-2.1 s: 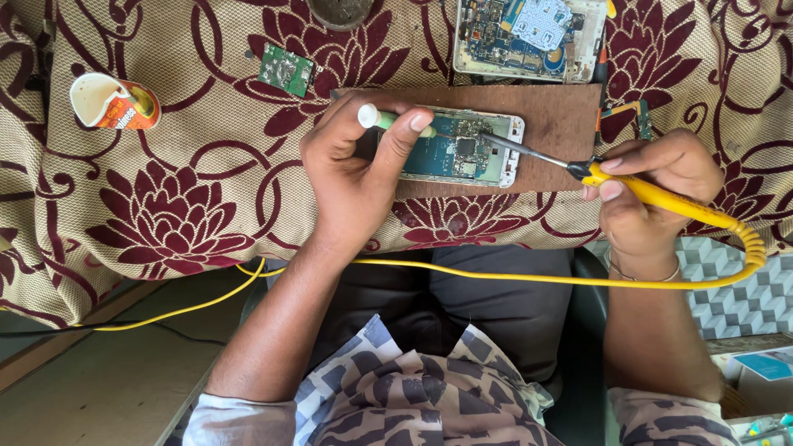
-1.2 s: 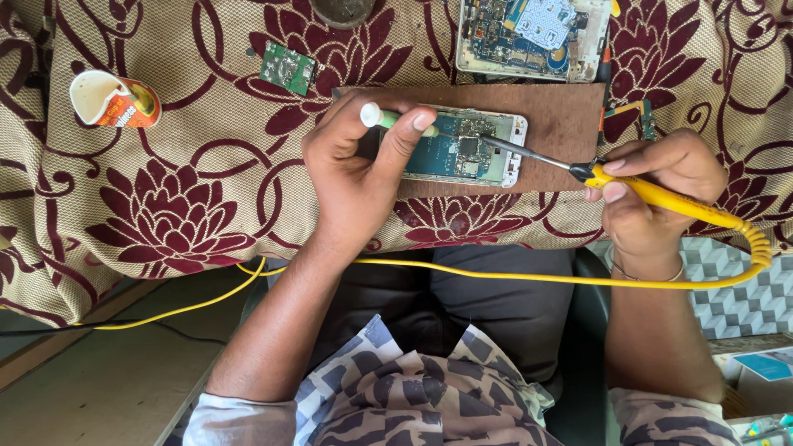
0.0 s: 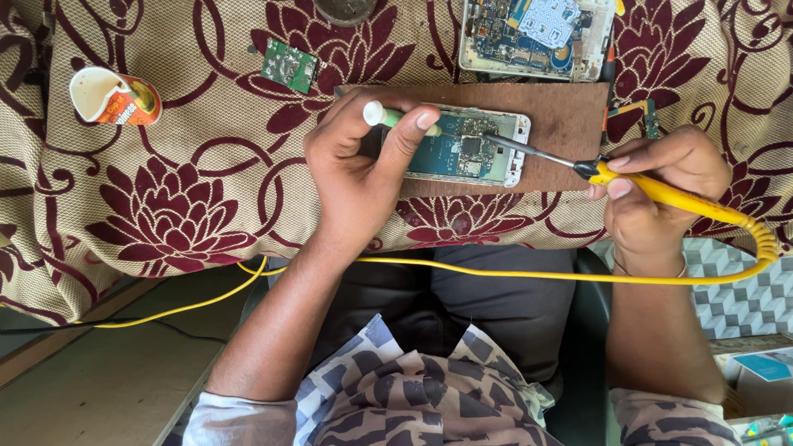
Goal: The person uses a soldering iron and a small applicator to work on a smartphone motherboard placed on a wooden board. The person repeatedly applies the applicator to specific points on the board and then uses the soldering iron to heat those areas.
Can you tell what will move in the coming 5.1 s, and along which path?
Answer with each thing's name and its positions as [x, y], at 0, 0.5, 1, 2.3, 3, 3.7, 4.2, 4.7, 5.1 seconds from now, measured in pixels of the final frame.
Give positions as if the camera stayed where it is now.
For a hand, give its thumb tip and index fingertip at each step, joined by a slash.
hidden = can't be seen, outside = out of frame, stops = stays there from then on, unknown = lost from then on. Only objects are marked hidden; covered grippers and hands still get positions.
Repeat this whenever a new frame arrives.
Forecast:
yellow soldering iron: [633, 183] [628, 181] [628, 184] [629, 190] [628, 196] [673, 125] [684, 98] [692, 132] [639, 98]
right hand: [615, 176]/[632, 162] [610, 177]/[628, 163] [608, 175]/[626, 167] [605, 177]/[629, 167] [605, 182]/[624, 176] [704, 129]/[691, 125] [750, 79]/[706, 96] [737, 129]/[684, 125] [695, 90]/[646, 97]

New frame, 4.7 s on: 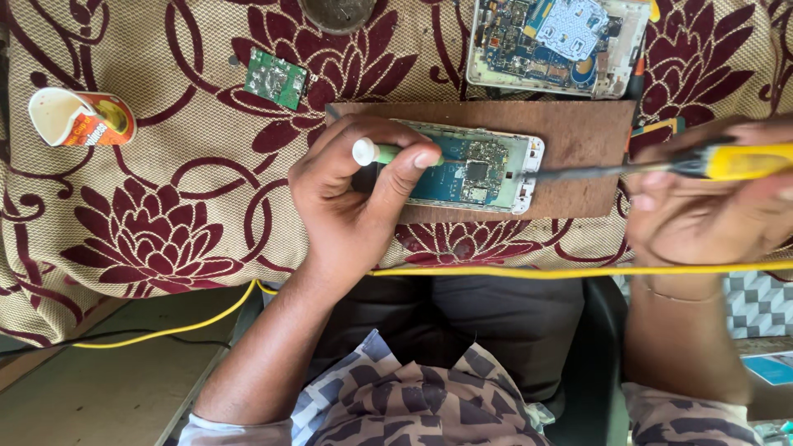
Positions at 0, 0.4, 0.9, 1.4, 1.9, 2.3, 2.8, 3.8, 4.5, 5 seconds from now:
yellow soldering iron: [721, 162] [663, 123] [649, 136] [652, 134] [647, 142] [660, 188] [623, 234] [592, 259] [594, 263] [587, 261]
left hand: [429, 149]/[420, 150] [428, 147]/[418, 153] [428, 147]/[418, 153] [428, 147]/[418, 153] [428, 145]/[418, 151] [422, 152]/[412, 154] stops
right hand: [774, 164]/[712, 153] [731, 121]/[671, 120] [688, 142]/[658, 120] [699, 135]/[666, 117] [692, 147]/[658, 123] [690, 209]/[672, 157] [633, 253]/[641, 202] [589, 275]/[611, 227] [592, 282]/[617, 234] [579, 283]/[606, 235]

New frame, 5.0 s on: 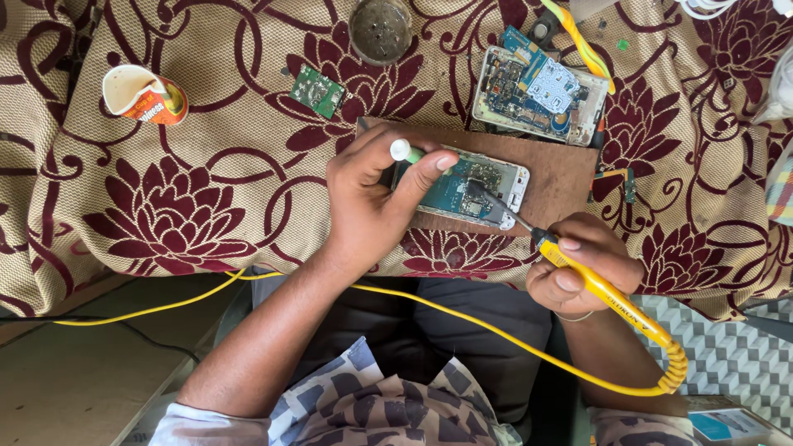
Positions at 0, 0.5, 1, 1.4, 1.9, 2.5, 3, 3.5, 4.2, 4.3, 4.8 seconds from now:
yellow soldering iron: [570, 263] [567, 268] [563, 268] [561, 268] [559, 269] [544, 277] [532, 284] [522, 295] stops
right hand: [564, 280]/[584, 243] [560, 282]/[579, 244] [557, 280]/[577, 244] [555, 282]/[574, 243] [549, 278]/[566, 243] [532, 279]/[553, 254] [513, 289]/[537, 266] [507, 294]/[524, 274] [509, 299]/[533, 276] [510, 298]/[534, 275] [507, 294]/[526, 272]

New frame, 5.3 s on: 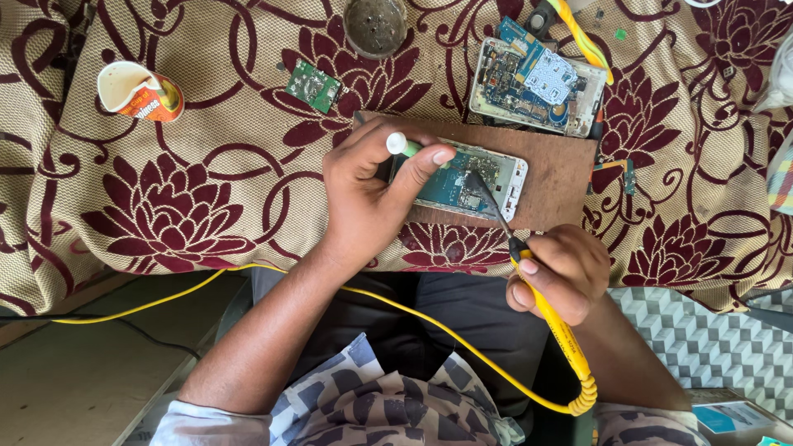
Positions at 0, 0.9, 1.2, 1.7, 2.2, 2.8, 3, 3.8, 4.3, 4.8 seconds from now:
yellow soldering iron: [532, 279] [530, 280] [530, 280] [529, 285] [527, 285] [626, 194] [605, 192] [603, 224] [590, 227] [581, 232]
right hand: [513, 282]/[538, 263] [511, 282]/[534, 262] [512, 285]/[536, 264] [511, 289]/[536, 269] [508, 291]/[534, 271] [658, 221]/[632, 192] [638, 213]/[616, 180] [622, 224]/[633, 219] [608, 222]/[617, 216] [592, 230]/[608, 219]

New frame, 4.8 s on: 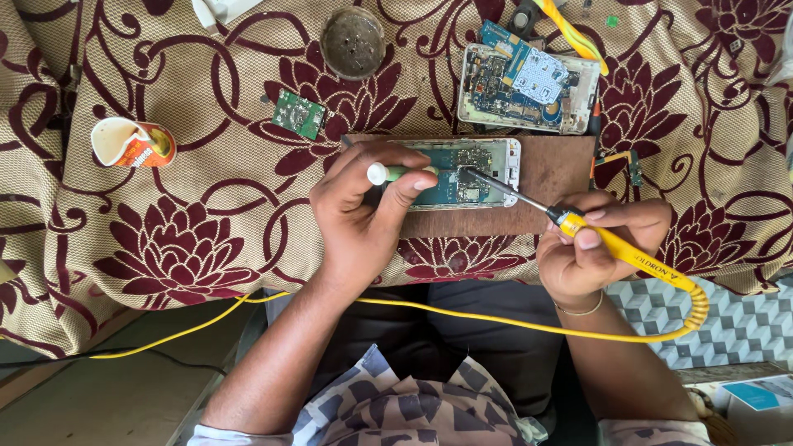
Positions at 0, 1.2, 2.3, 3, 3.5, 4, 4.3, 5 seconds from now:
yellow soldering iron: [582, 229] [556, 251] [546, 259] [550, 258] [546, 257] [552, 254] [545, 255] [547, 261]
right hand: [592, 227]/[610, 212] [550, 247]/[581, 233] [532, 262]/[567, 242] [540, 255]/[574, 242] [534, 257]/[568, 241] [545, 248]/[578, 238] [534, 250]/[568, 238] [536, 261]/[572, 245]

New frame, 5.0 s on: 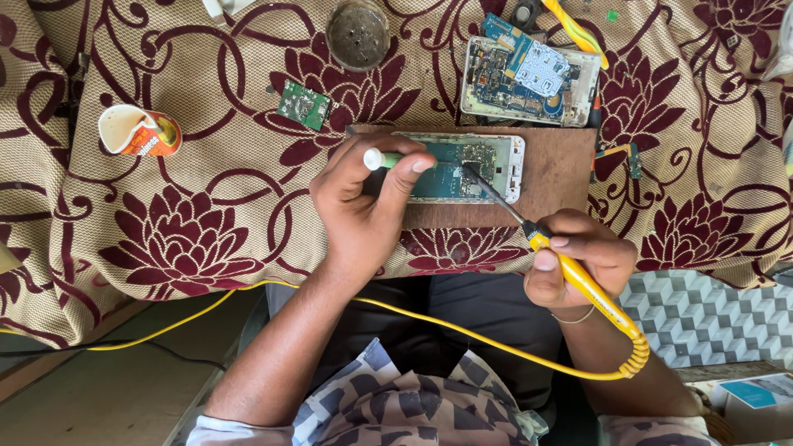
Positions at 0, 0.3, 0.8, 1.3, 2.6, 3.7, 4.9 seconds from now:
yellow soldering iron: [551, 253] [551, 255] [547, 253] [546, 255] [613, 171] [610, 168] [622, 179]
left hand: [426, 155]/[414, 153] [433, 161]/[426, 156] stops
right hand: [540, 253]/[577, 237] [537, 256]/[566, 239] [534, 252]/[561, 238] [532, 255]/[558, 241] [625, 159]/[629, 164] [619, 156]/[623, 160] [629, 166]/[633, 170]

